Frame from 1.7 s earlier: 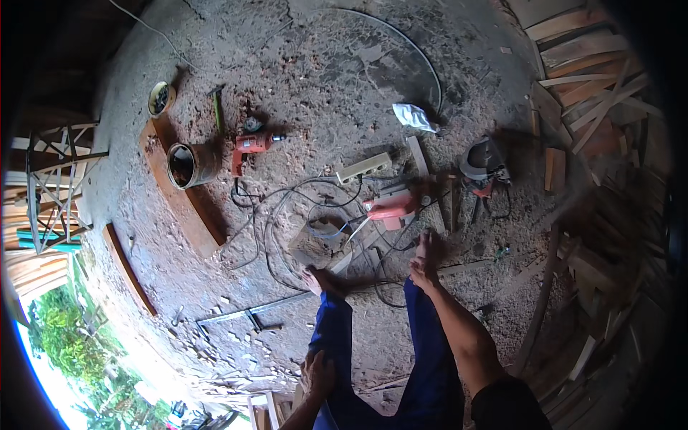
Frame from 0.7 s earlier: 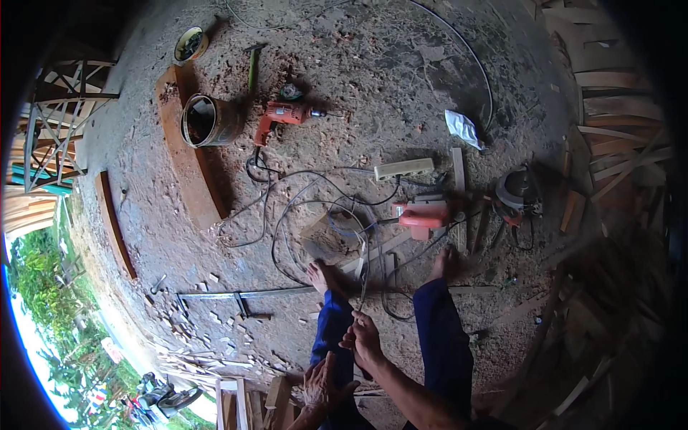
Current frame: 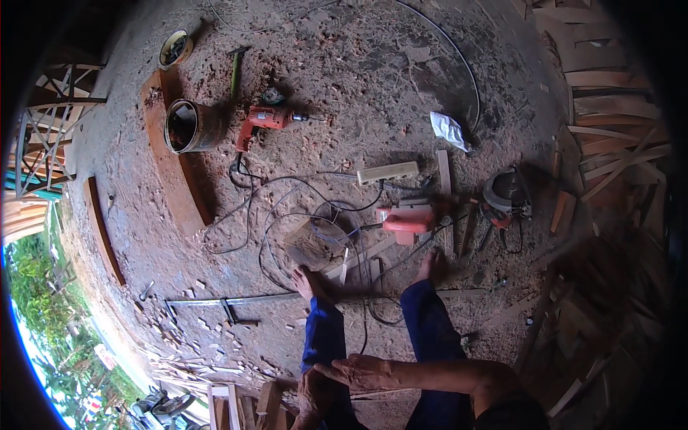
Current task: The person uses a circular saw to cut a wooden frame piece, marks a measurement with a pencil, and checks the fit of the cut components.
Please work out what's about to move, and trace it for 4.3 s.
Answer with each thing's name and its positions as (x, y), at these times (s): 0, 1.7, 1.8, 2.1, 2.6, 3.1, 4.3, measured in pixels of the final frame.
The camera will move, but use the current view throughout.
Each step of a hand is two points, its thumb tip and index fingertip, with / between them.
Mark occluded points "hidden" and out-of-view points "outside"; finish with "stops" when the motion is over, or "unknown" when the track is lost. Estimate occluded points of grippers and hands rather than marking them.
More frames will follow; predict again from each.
cream power strip: (388, 172) (377, 165) (377, 164) (380, 165) (375, 167) (383, 165) (377, 166)
black saw power cord with plug: (368, 312) (369, 299) (369, 298) (370, 295) (365, 297) (366, 297) (356, 302)
left hand: (337, 383)/(315, 365) (323, 381)/(312, 360) (323, 381)/(312, 360) (323, 382)/(313, 362) (321, 380)/(311, 359) stops
right hand: (348, 374)/(331, 366) (392, 165)/(391, 163) (392, 165)/(392, 163) (389, 168)/(389, 165) (391, 170)/(389, 164) (399, 165)/(398, 160) (400, 167)/(400, 164)

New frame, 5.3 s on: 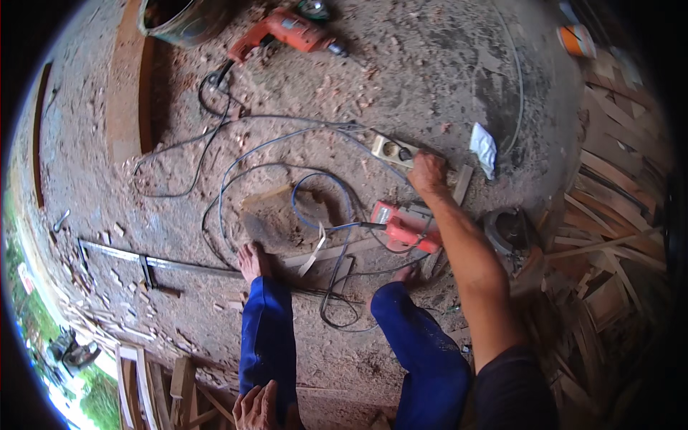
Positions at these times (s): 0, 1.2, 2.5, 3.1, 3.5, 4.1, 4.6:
left hand: (288, 409)/(270, 385) (266, 392)/(255, 373) outside outside outside outside outside
right hand: (418, 166)/(420, 161) (474, 248)/(482, 241) unknown

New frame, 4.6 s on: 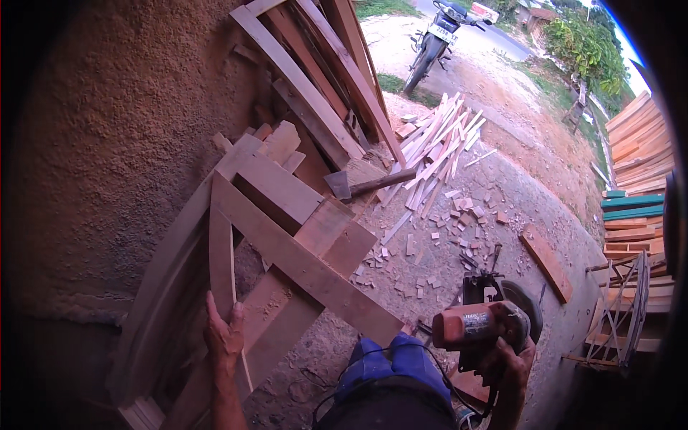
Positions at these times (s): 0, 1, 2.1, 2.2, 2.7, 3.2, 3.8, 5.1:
circular saw: (489, 322) (424, 281) (394, 291) (397, 289) (380, 284) (362, 265) (344, 255) (308, 226)
triangular wooden saw guide: (263, 245) (253, 241) (245, 233) (248, 231) (246, 230) stops
right hand: (500, 340)/(503, 323) (439, 336)/(433, 299) (401, 322)/(401, 304) (406, 321)/(407, 305) (400, 319)/(400, 306) (389, 302)/(388, 294) (377, 290)/(373, 280) (331, 258)/(319, 241)

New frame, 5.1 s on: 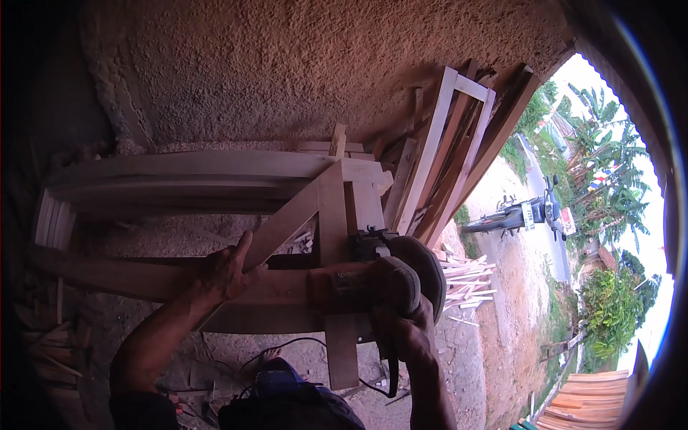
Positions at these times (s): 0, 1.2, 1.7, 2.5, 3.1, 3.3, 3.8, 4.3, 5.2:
circular saw: (385, 279) (375, 195) (374, 180) (370, 164) (368, 157) (366, 155) (364, 148) (394, 127) (429, 356)
triangular wooden saw guide: (323, 220) (320, 229) (322, 229) (322, 228) (322, 226) (320, 225) (321, 225) (322, 229) (280, 212)
left hand: (264, 269)/(247, 231) (263, 272)/(247, 235) (263, 272)/(246, 237) (263, 272)/(246, 236) (263, 272)/(246, 236) (262, 271)/(246, 235) (263, 272)/(246, 238) (263, 272)/(245, 238) (241, 256)/(216, 218)
right hand: (380, 312)/(380, 293) (372, 211)/(369, 201) (369, 187)/(364, 176) (366, 169)/(362, 160) (366, 159)/(362, 153) (365, 156)/(362, 152) (361, 143)/(360, 140) (396, 135)/(397, 123) (430, 370)/(434, 359)

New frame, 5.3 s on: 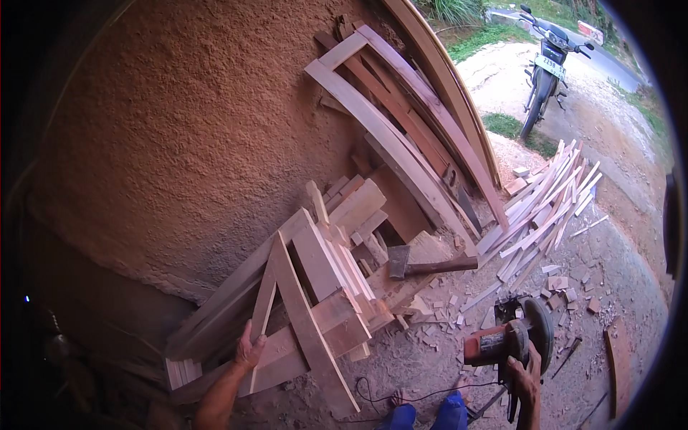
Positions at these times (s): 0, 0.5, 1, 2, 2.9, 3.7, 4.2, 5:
circular saw: (514, 336) (531, 314) (521, 309) (500, 326) (500, 333) stops
triangular wooden saw guide: (284, 290) (265, 311) (246, 292) (255, 332) (284, 301) (294, 263) (519, 201) (389, 239)
left hand: (265, 339)/(248, 322) (252, 340)/(237, 322) (260, 334)/(242, 316) (265, 349)/(247, 327) (263, 345)/(244, 328) (265, 338)/(242, 311) (294, 344)/(285, 328) (303, 345)/(294, 334)
right hand: (507, 358)/(514, 334) (502, 340)/(510, 317) (506, 340)/(506, 332) (492, 352)/(494, 350) (407, 388)/(402, 383) (388, 359)/(395, 348) (587, 219)/(581, 225) (425, 209)/(434, 208)

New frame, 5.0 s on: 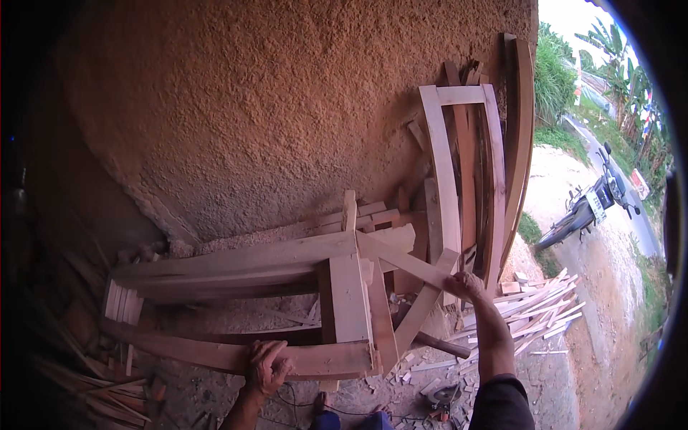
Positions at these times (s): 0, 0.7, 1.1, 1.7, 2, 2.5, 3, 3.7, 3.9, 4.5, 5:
triangular wooden saw guide: (406, 285) (442, 284) stops
rectangular wooden frame: (239, 307) (205, 319) (167, 316) (169, 307) (183, 368) (116, 341) (244, 303) (272, 309) (280, 311) (292, 315) (300, 308)
left hand: (294, 362)/(286, 344) (268, 352)/(254, 335) (186, 360)/(186, 357) (175, 365)/(186, 359) (167, 380)/(182, 364) (105, 363)/(111, 348) (117, 260)/(124, 264) (192, 255)/(185, 261) (198, 254)/(190, 258) (199, 245)/(198, 229) (278, 375)/(284, 335)
right hand: (453, 278)/(458, 280) (377, 244)/(379, 234) (282, 276)/(271, 239) (235, 290)/(223, 255) (230, 399)/(196, 377) outside/(253, 410) (315, 390)/(322, 360) (251, 374)/(254, 371) (239, 375)/(244, 370) (282, 400)/(290, 398) outside

